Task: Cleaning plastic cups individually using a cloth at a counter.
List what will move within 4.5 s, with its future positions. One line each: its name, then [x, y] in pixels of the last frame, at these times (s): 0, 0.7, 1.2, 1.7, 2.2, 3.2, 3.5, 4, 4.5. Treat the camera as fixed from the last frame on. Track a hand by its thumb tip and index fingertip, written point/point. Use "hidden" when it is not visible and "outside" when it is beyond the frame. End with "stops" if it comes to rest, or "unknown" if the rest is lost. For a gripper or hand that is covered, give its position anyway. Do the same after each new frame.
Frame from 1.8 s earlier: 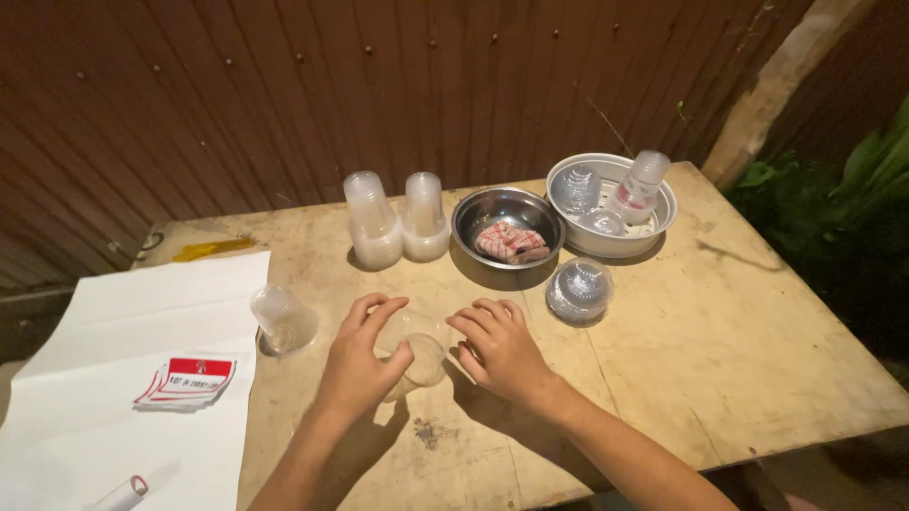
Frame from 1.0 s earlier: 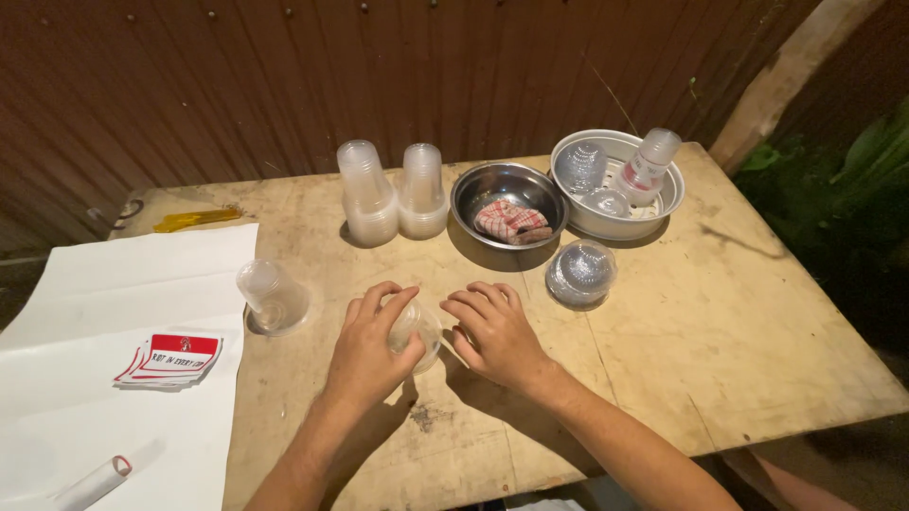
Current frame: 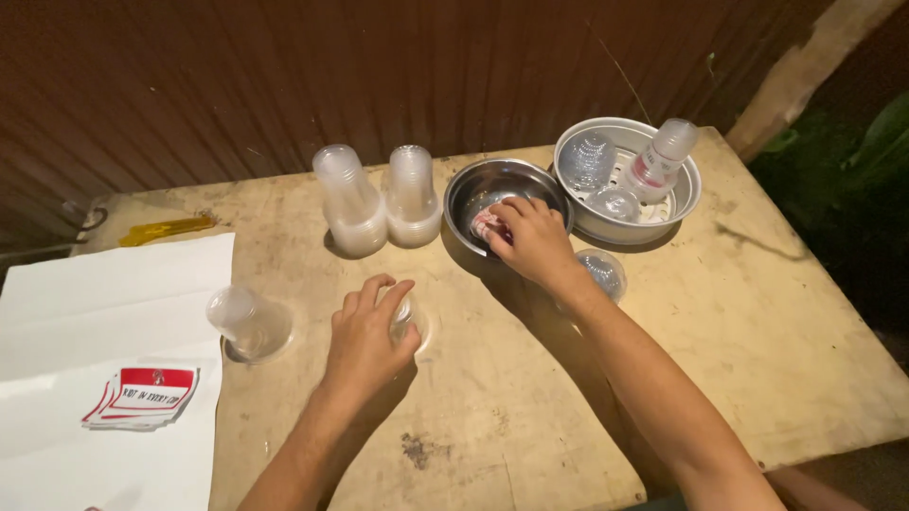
clear plastic cup: [402, 321] [435, 281] [438, 284] [410, 305] [397, 302] [415, 311] [403, 308] [418, 320] [411, 320]
red and white checked cloth: [494, 224] [494, 226] [495, 212] [467, 251] [449, 283] [452, 267] [462, 316] [446, 271] [459, 342]
left hand: [412, 333]/[409, 287] [458, 276]/[448, 242] [462, 279]/[453, 243] [436, 306]/[427, 265] [413, 311]/[402, 267] [400, 344]/[385, 301] [386, 342]/[371, 297] [400, 352]/[393, 307] [390, 348]/[384, 304]
right hand: [488, 236]/[490, 212] [486, 251]/[491, 224] [503, 235]/[499, 217] [481, 282]/[472, 254] [464, 307]/[451, 279] [465, 303]/[452, 268] [478, 345]/[463, 319] [463, 299]/[448, 268] [474, 363]/[456, 342]

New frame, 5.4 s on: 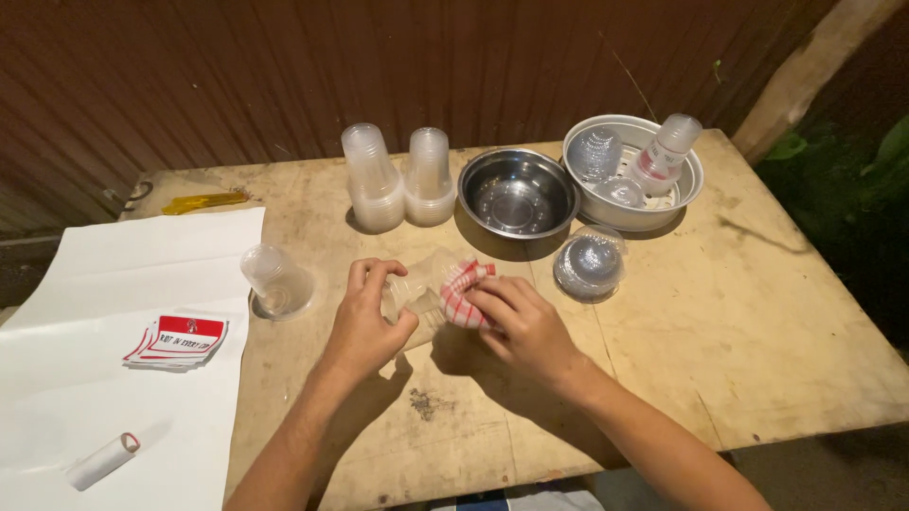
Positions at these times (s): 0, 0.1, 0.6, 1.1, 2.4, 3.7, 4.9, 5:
clear plastic cup: [425, 292] [425, 292] [431, 292] [429, 302] [243, 306] [248, 316] [271, 313] [268, 315]
red and white checked cloth: [466, 292] [468, 298] [461, 243] [469, 293] [238, 251] [276, 291] [284, 255] [285, 268]
left hand: [406, 317]/[403, 277] [408, 316]/[406, 277] [411, 320]/[411, 278] [412, 326]/[411, 285] [230, 329]/[216, 282] [244, 333]/[236, 287] [253, 333]/[248, 286] [254, 333]/[248, 285]
right hand: [478, 323]/[466, 296] [480, 328]/[468, 303] [474, 269]/[463, 239] [482, 323]/[469, 294] [269, 267]/[235, 263] [299, 311]/[278, 304] [307, 272]/[281, 267] [307, 291]/[281, 283]

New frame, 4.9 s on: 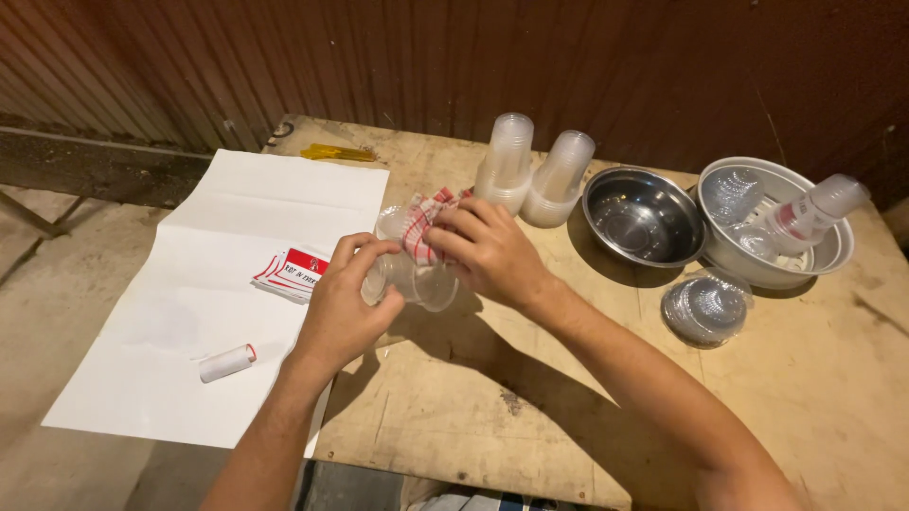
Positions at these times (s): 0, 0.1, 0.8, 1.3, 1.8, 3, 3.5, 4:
clear plastic cup: [411, 278] [408, 279] [415, 278] [429, 276] [544, 301] [556, 313] [556, 312] [548, 300]
red and white checked cloth: [432, 227] [431, 239] [445, 235] [480, 269] [621, 319] [641, 309] [619, 317] [611, 308]
left hand: [391, 292]/[398, 248] [392, 292]/[398, 246] [395, 297]/[401, 252] [419, 298]/[421, 257] [532, 338]/[530, 280] [548, 356]/[550, 302] [553, 350]/[553, 296] [550, 340]/[545, 285]
right hand: [445, 248]/[428, 238] [442, 266]/[426, 253] [461, 258]/[444, 243] [488, 298]/[474, 275] [618, 348]/[619, 325] [632, 330]/[635, 319] [620, 338]/[617, 328] [603, 331]/[608, 316]

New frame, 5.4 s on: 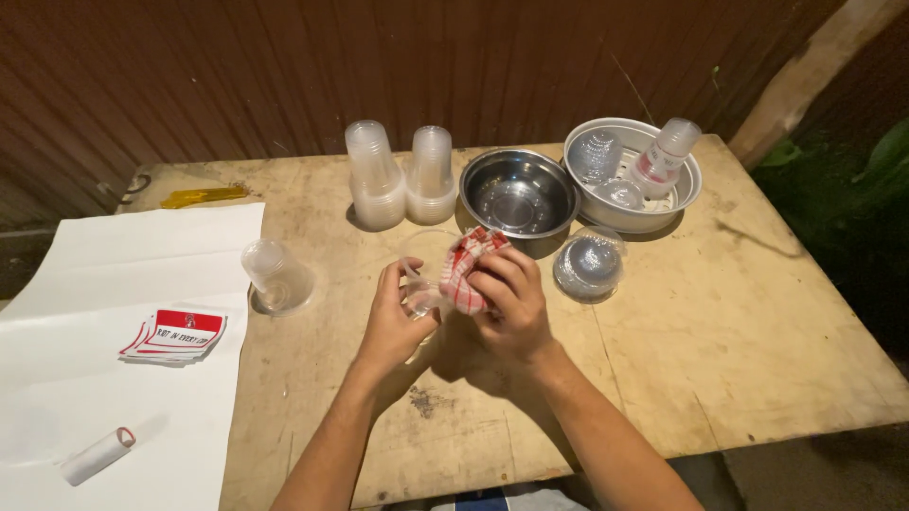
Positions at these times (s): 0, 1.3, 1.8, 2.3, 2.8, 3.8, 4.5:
clear plastic cup: [428, 277] [427, 278] [428, 282] [434, 291] [434, 306] [418, 322] [423, 323]
red and white checked cloth: [470, 268] [474, 270] [472, 274] [488, 258] [474, 259] [463, 276] [464, 296]
left hand: [440, 314]/[419, 264] [434, 320]/[419, 267] [433, 319]/[417, 263] [428, 318]/[418, 271] [429, 326]/[433, 269] [421, 337]/[425, 279] [445, 338]/[449, 294]
right hand: [467, 291]/[469, 278] [469, 294]/[471, 278] [465, 299]/[466, 285] [481, 290]/[482, 271] [477, 282]/[467, 272] [469, 306]/[458, 286] [475, 322]/[459, 305]

